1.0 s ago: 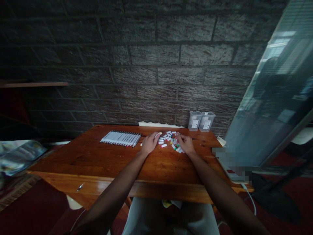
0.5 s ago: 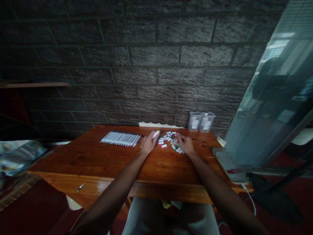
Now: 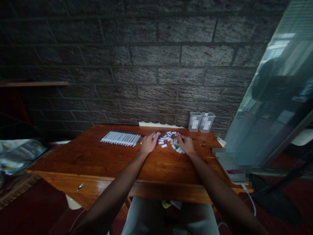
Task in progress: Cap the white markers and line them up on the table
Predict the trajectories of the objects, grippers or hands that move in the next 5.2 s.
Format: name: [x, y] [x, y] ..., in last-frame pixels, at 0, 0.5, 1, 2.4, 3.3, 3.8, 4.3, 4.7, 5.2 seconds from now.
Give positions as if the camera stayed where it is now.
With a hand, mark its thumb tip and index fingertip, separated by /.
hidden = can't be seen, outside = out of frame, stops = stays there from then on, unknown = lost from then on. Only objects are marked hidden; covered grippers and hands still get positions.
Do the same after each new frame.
white marker with yellow end: [154, 137] [154, 138] [153, 140] [154, 138] [156, 138] [156, 139] [154, 138] [155, 137] [161, 140]
left hand: [158, 134]/[159, 137] [160, 136]/[157, 143] [160, 137]/[156, 144] [158, 138]/[159, 137] [160, 137]/[159, 137] [161, 137]/[159, 136] [160, 138]/[159, 137] [160, 137]/[161, 134] [163, 140]/[166, 137]
right hand: [177, 135]/[175, 140] [177, 134]/[175, 140] [177, 135]/[175, 140] [177, 135]/[175, 140] [178, 134]/[177, 139] [183, 227]/[180, 226] [181, 231]/[172, 222] [169, 131]/[169, 132] [171, 136]/[170, 135]

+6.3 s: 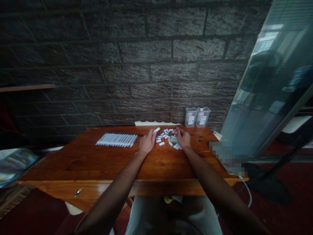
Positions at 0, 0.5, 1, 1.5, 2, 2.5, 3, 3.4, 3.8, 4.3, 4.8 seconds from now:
white marker with yellow end: [155, 132] [153, 131] [158, 137] [159, 137] [159, 136] [159, 138] [159, 138] [155, 131] [154, 130] [153, 131] [152, 136]
left hand: [156, 133]/[156, 130] [154, 132]/[153, 131] [161, 138]/[161, 136] [162, 139]/[162, 138] [162, 138]/[162, 136] [162, 139]/[162, 135] [163, 139]/[161, 138] [156, 133]/[157, 129] [155, 133]/[156, 129] [155, 132]/[155, 130] [158, 134]/[156, 139]
right hand: [177, 127]/[175, 132] [179, 127]/[176, 133] [165, 137]/[163, 133] [166, 136]/[165, 133] [168, 133]/[166, 133] [166, 136]/[165, 134] [169, 132]/[167, 134] [173, 129]/[171, 134] stops

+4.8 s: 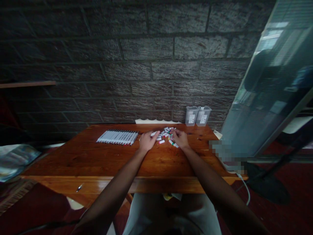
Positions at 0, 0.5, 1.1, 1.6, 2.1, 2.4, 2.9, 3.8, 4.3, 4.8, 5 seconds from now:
left hand: [158, 132]/[156, 137] [159, 135]/[156, 141] [156, 131]/[157, 128] [156, 131]/[155, 128] [159, 133]/[156, 137] [158, 133]/[157, 138] [158, 133]/[156, 140] [158, 133]/[155, 141] [158, 133]/[156, 134] [158, 136]/[161, 132] [159, 136]/[162, 132]
right hand: [172, 129]/[169, 134] [172, 129]/[169, 134] [172, 129]/[169, 134] [172, 129]/[169, 134] [172, 129]/[169, 134] [172, 129]/[169, 134] [172, 129]/[169, 134] [172, 130]/[169, 134] [172, 129]/[169, 134] [165, 136]/[164, 134] [165, 136]/[164, 134]

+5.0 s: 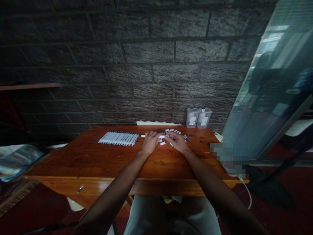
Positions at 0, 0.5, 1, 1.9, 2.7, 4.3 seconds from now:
white marker with yellow end: [155, 136] [169, 122] hidden hidden hidden hidden
left hand: [160, 138]/[163, 133] [153, 133]/[149, 127] [155, 135]/[155, 133] [155, 136]/[156, 134] [156, 137]/[157, 135] [157, 137]/[158, 137]
right hand: [166, 137]/[165, 135] [181, 126]/[179, 126] unknown

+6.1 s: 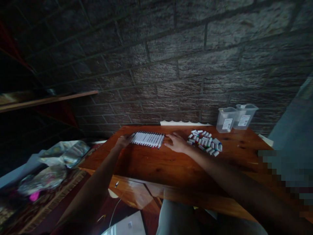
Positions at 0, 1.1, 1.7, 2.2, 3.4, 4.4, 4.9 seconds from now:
row of uncapped white markers: [147, 139] [151, 135] [150, 135] [153, 133] [173, 127] [178, 131] [178, 131]
left hand: [133, 137]/[131, 137] [147, 134]/[145, 130] [149, 139]/[146, 134] [156, 140]/[154, 134] [159, 126]/[158, 126] [162, 132]/[161, 129] [191, 132]/[189, 132]
right hand: [165, 144]/[166, 136] [163, 139]/[161, 133] [160, 141]/[159, 136] [161, 141]/[160, 134] [216, 125]/[216, 129] [214, 129]/[213, 136] [211, 132]/[211, 137]

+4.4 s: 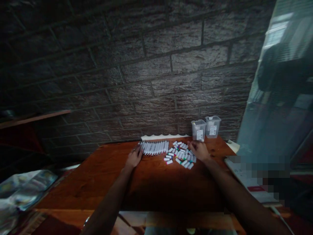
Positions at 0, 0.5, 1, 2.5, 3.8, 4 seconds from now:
left hand: [143, 150]/[142, 146] [171, 146]/[169, 146] unknown
right hand: [188, 142]/[190, 148] [187, 145]/[188, 149] [189, 144]/[189, 148] [185, 149]/[183, 146] [180, 156]/[178, 153] [181, 152]/[180, 148]

